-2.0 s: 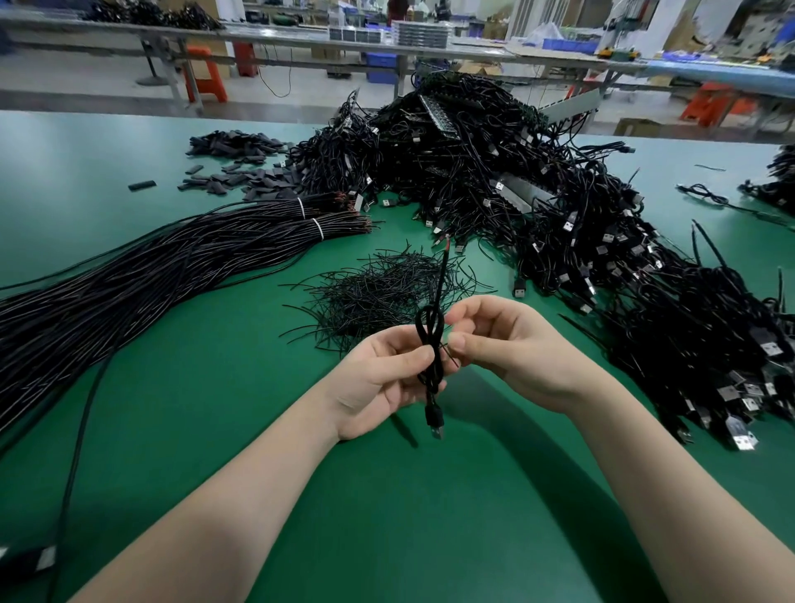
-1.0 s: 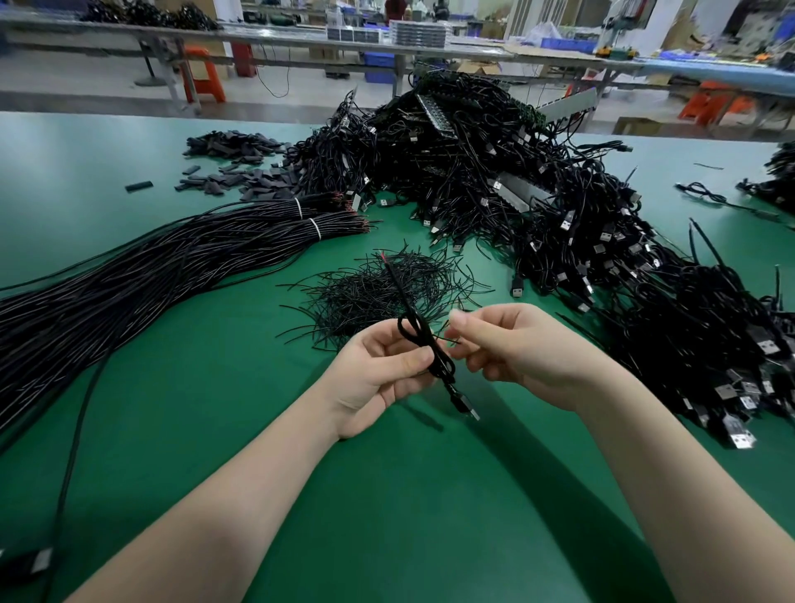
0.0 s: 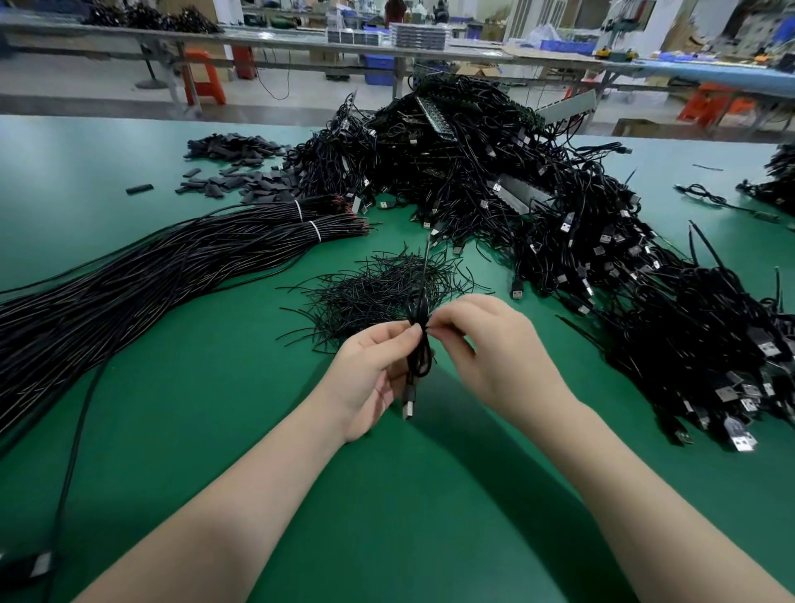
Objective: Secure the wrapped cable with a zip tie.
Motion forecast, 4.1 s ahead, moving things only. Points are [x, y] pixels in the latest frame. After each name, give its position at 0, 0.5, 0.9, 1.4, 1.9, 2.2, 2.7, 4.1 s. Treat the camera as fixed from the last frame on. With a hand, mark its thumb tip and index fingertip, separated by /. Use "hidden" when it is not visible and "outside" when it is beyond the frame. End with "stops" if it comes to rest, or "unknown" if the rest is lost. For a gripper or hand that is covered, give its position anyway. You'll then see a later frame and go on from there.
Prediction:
thin black twist tie: [426, 327] [427, 328] [440, 340] [429, 323] [436, 333] [429, 325] [426, 329] hidden
left hand: [424, 335]/[426, 336] [422, 333]/[428, 321] [435, 349]/[439, 325] [420, 327]/[424, 324] [428, 342]/[431, 323] [423, 326]/[423, 317] [421, 323]/[440, 332] [380, 315]/[395, 294]
right hand: [437, 328]/[436, 328] [424, 322]/[433, 343] [437, 338]/[438, 343] [431, 324]/[438, 324] [431, 334]/[431, 335] [445, 330]/[440, 328] [434, 334]/[421, 333] [696, 278]/[763, 252]

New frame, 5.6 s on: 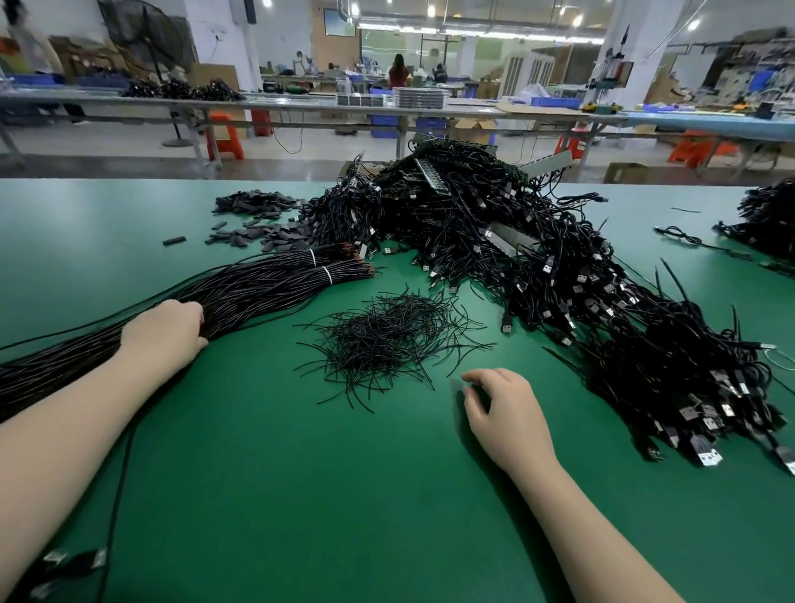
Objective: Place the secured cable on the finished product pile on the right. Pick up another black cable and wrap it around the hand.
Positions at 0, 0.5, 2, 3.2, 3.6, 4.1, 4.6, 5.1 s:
black USB cable: hidden [191, 259] [436, 352] [418, 400] [439, 399] [523, 364] [418, 314] [471, 293]
left hand: [206, 337]/[193, 322] [169, 261]/[171, 264] [249, 208]/[244, 233] [439, 244]/[476, 280] [410, 226]/[469, 258] [468, 306]/[494, 373] [409, 225]/[469, 244] [463, 301]/[484, 345]
right hand: [470, 386]/[464, 377] [472, 385]/[463, 382] [607, 455]/[634, 487] [412, 311]/[412, 323] [407, 310]/[399, 351] [476, 282]/[477, 322] [419, 339]/[393, 361] [478, 269]/[469, 310]

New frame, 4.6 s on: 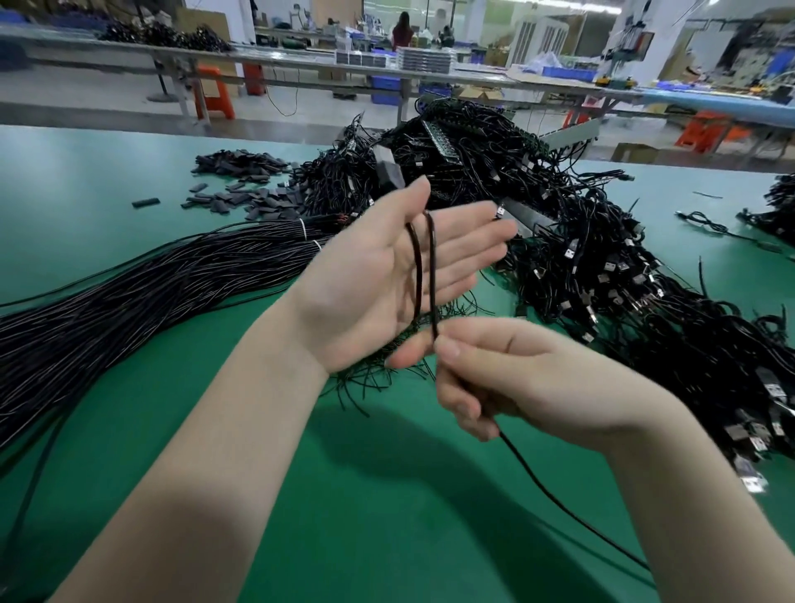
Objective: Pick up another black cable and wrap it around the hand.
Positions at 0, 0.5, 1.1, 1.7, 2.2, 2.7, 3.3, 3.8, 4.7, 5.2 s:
black USB cable: [434, 311] [501, 285] [433, 379] [428, 268] [453, 296] [429, 307] [447, 297] [447, 290] [470, 357] [441, 397]
left hand: [426, 192]/[502, 221] [491, 295]/[510, 349] [510, 336]/[515, 420] [433, 184]/[501, 218] [477, 227]/[518, 280] [474, 245]/[490, 303] [470, 226]/[495, 278] [450, 220]/[487, 293] [455, 360]/[498, 288] [443, 391]/[444, 391]
right hand: [435, 344]/[399, 371] [511, 254]/[499, 307] [476, 306]/[505, 346] [436, 298]/[467, 367] [427, 328]/[430, 318] [404, 325]/[396, 332] [425, 325]/[425, 318] [426, 311]/[421, 281] [454, 343]/[473, 377] [435, 387]/[461, 421]

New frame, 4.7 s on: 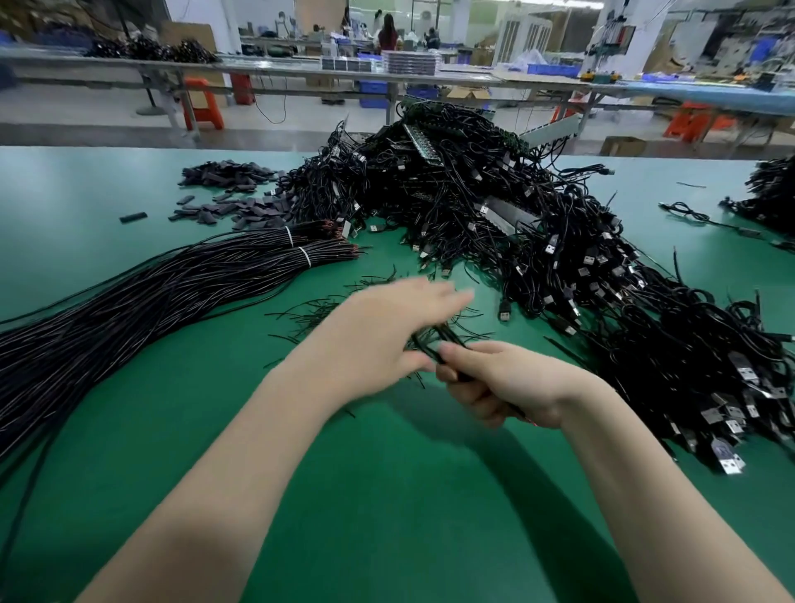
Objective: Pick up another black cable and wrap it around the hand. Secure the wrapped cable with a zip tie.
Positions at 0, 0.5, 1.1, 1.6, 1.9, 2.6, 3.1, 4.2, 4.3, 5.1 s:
black USB cable: [450, 354] [424, 395] [363, 339] [358, 343] [358, 340] [377, 341] [384, 347] [404, 348] [397, 345] [396, 338]
thin black twist tie: hidden hidden hidden [423, 333] [448, 337] [382, 343] [388, 350] [416, 354] [406, 355] [398, 350]
left hand: [435, 358]/[474, 286] [426, 389]/[429, 389] [375, 339]/[366, 323] [371, 336]/[362, 322] [367, 337]/[356, 321] [378, 347]/[378, 353] [387, 353]/[381, 363] [408, 355]/[424, 345] [397, 351]/[411, 348] [394, 349]/[398, 332]
right hand: [434, 341]/[453, 373] [417, 386]/[444, 418] [430, 330]/[418, 329] [434, 319]/[427, 329] [453, 310]/[448, 317] [419, 345]/[419, 364] [425, 348]/[423, 367] [419, 354]/[415, 361] [409, 349]/[406, 360] [399, 349]/[394, 357]

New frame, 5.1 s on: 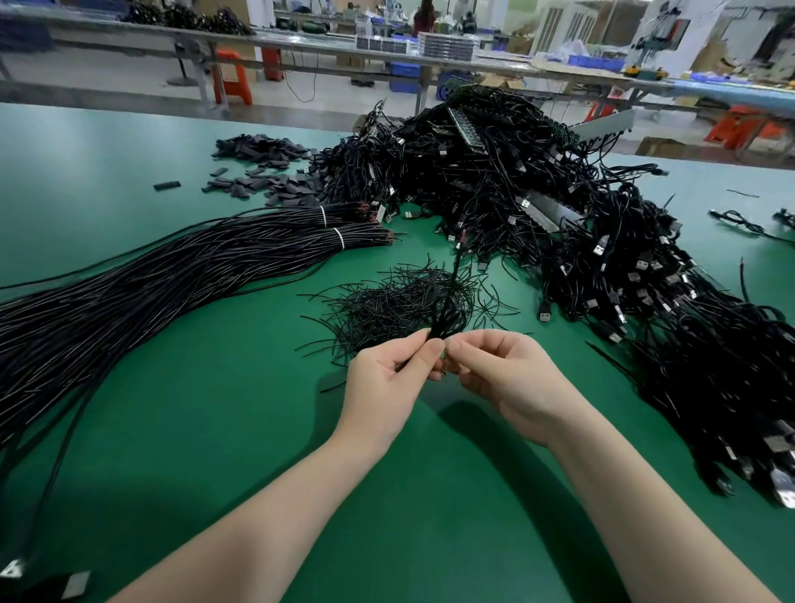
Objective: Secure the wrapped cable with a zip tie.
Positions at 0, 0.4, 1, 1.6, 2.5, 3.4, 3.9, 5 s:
black USB cable: [439, 331] [435, 324] [428, 348] [441, 341] [449, 331] [450, 318] [438, 305] [459, 307]
thin black twist tie: [443, 344] [444, 328] [438, 336] [454, 332] [469, 324] [459, 317] [453, 305] [460, 318]
left hand: [436, 343]/[441, 325] [431, 328]/[449, 333] [440, 332]/[448, 349] [454, 339]/[457, 327] [459, 335]/[466, 326] [453, 327]/[460, 316] [442, 310]/[436, 300] [451, 322]/[455, 302]
right hand: [445, 343]/[438, 351] [446, 334]/[446, 332] [469, 324]/[451, 327] [460, 331]/[460, 329] [456, 329]/[461, 337] [453, 322]/[453, 330] [455, 313]/[448, 303] [462, 305]/[447, 320]

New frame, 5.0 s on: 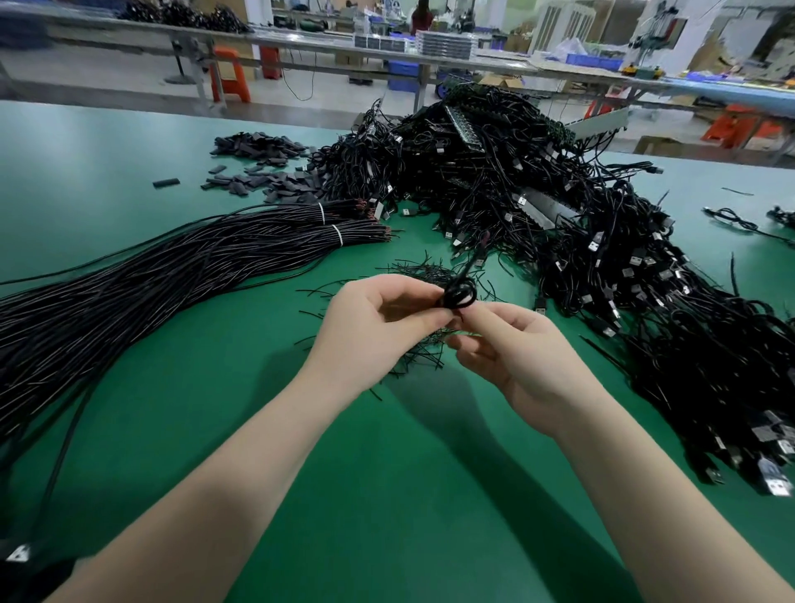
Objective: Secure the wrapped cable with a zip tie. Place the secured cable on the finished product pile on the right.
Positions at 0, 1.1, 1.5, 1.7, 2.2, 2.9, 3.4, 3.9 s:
black USB cable: [455, 300] [437, 321] [433, 323] [435, 319] [437, 336] hidden hidden hidden
left hand: [447, 315]/[450, 295] [438, 293]/[435, 328] [439, 292]/[453, 326] [442, 291]/[462, 319] [436, 310]/[441, 353] [329, 298]/[347, 286] [333, 301]/[351, 293] [304, 271]/[302, 240]
right hand: [457, 298]/[443, 313] [480, 319]/[466, 307] [446, 315]/[435, 309] [444, 309]/[452, 299] [435, 330]/[425, 328] [681, 314]/[726, 292] [651, 355]/[709, 313] [582, 360]/[630, 310]

